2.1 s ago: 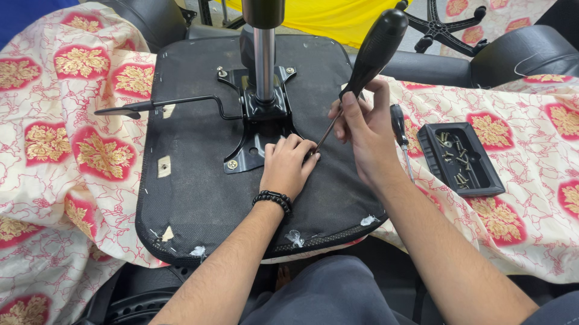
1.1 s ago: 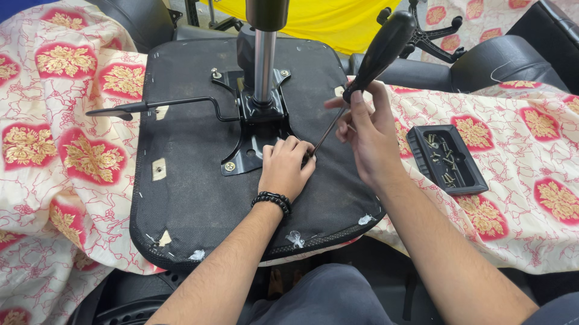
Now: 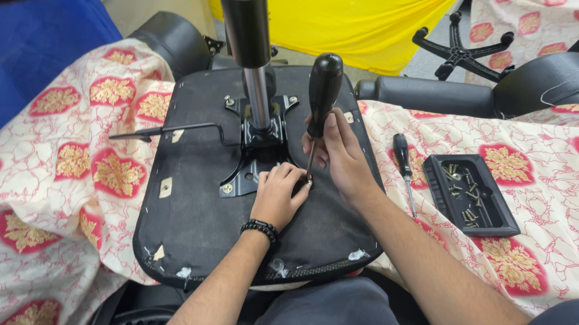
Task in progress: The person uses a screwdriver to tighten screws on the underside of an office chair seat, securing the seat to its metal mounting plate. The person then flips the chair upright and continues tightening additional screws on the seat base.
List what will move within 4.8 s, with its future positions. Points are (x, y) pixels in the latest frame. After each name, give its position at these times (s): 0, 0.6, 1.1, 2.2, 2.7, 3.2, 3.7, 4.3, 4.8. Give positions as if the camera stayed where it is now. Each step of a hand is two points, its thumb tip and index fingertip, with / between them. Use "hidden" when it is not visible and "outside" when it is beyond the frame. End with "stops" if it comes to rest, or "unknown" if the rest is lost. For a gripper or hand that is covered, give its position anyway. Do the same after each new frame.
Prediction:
black-handled screwdriver: (318, 119) (320, 116) (320, 115) (331, 116) (406, 106) (390, 171) (385, 168) stops
brass screw: (309, 181) (309, 182) (309, 184) (309, 184) (307, 185) (307, 185) (307, 185) (295, 178) hidden
left hand: (309, 186)/(307, 178) (308, 188)/(307, 179) (308, 188)/(307, 174) (308, 189)/(308, 167) (307, 187)/(310, 168) (302, 186)/(307, 169) (287, 182)/(294, 165) (289, 183)/(292, 164) (292, 182)/(293, 163)
right hand: (332, 116)/(309, 122) (319, 126)/(311, 108) (326, 123)/(309, 115) (327, 123)/(328, 107) (402, 102)/(397, 99) (385, 174)/(392, 170) (306, 174)/(319, 171) (303, 181)/(305, 172) (303, 182)/(297, 172)

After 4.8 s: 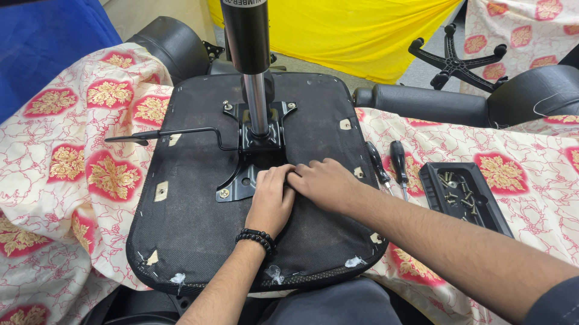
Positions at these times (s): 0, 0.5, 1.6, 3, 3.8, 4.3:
right hand: (301, 186)/(295, 177) (303, 190)/(297, 177) (308, 195)/(295, 182) (302, 192)/(301, 179) (309, 195)/(302, 180) (309, 193)/(301, 183)

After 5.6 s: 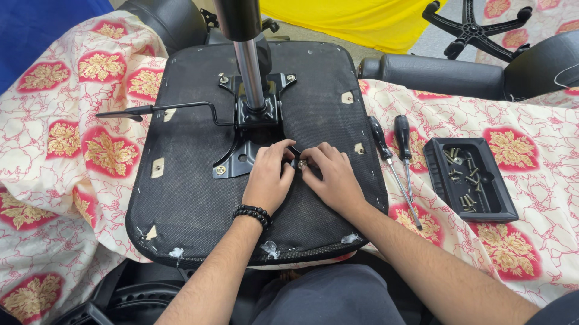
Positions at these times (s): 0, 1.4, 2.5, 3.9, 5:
black-handled screwdriver: (404, 153) (404, 153) (404, 153) (404, 153) (407, 127)
brass screw: (302, 164) (301, 162) (324, 150) (444, 150) hidden
small metal washer: (302, 166) hidden (302, 152) hidden hidden
left hand: (289, 164)/(292, 144) (291, 166)/(294, 147) (296, 149)/(288, 132) (340, 158)/(346, 147) (213, 175)/(211, 163)
right hand: (302, 169)/(306, 160) (302, 168)/(306, 161) (328, 145)/(322, 138) (451, 145)/(445, 142) (409, 125)/(409, 129)

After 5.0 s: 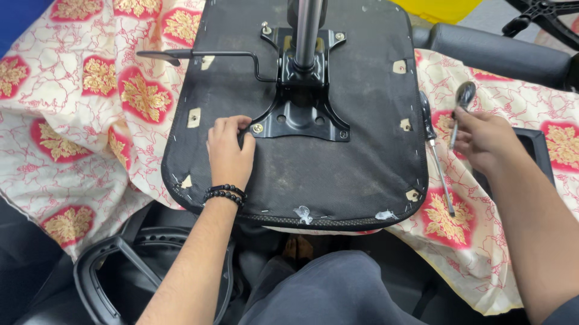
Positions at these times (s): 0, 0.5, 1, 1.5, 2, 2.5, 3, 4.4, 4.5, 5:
black-handled screwdriver: (460, 110) (371, 104) (279, 94) (255, 95) (242, 87) (245, 75) (228, 78) (221, 83) (219, 83) (229, 88)
brass screw: (258, 128) (258, 128) (258, 128) (258, 128) (256, 130) (253, 127) (248, 128) (244, 130) stops
left hand: (248, 135)/(248, 123) (253, 138)/(253, 123) (258, 136)/(258, 128) (254, 132)/(261, 122) (260, 119)/(259, 114) (262, 114)/(253, 111) (264, 112)/(252, 112) (264, 109)/(252, 106) (248, 114)/(243, 100) (249, 129)/(254, 118)
right hand: (458, 109)/(455, 114) (365, 106)/(380, 98) (279, 101)/(307, 67) (262, 105)/(279, 61) (246, 83)/(261, 71) (248, 69)/(262, 52) (238, 31)/(251, 48) outside/(243, 35) outside/(246, 39) outside/(247, 52)

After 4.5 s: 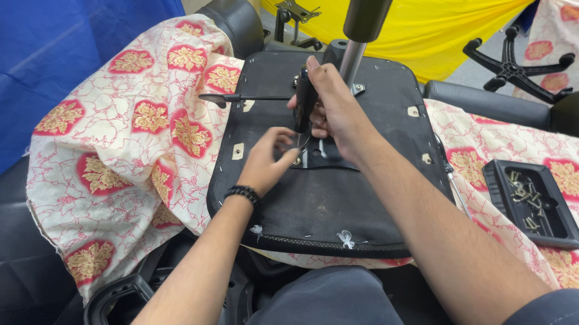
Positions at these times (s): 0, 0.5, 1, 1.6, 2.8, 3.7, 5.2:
left hand: (292, 150)/(287, 138) (290, 164)/(293, 155) (288, 163)/(289, 157) (289, 164)/(291, 156) (289, 163)/(289, 146) (292, 163)/(291, 157) (298, 164)/(285, 145)
right hand: (314, 57)/(309, 87) (337, 52)/(308, 97) (324, 65)/(312, 81) (320, 71)/(308, 85) (333, 65)/(313, 77) (327, 74)/(315, 76) (319, 84)/(309, 79)

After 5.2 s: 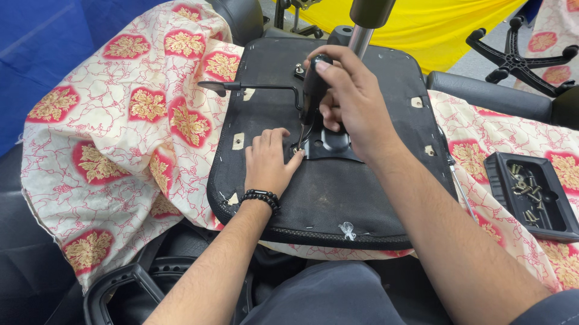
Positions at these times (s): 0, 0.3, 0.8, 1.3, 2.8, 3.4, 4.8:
black-handled screwdriver: (308, 112) (313, 115) (314, 114) (358, 108) (466, 184) stops
left hand: (300, 153)/(286, 134) (299, 154)/(296, 126) (299, 154)/(297, 122) (301, 156)/(290, 124) (283, 150)/(284, 133) (282, 148)/(282, 133) (282, 145)/(280, 131)
right hand: (324, 68)/(313, 64) (344, 60)/(331, 57) (337, 67)/(337, 45) (399, 65)/(419, 53) (310, 146)/(316, 147) (298, 155)/(301, 144) (298, 149)/(286, 134)

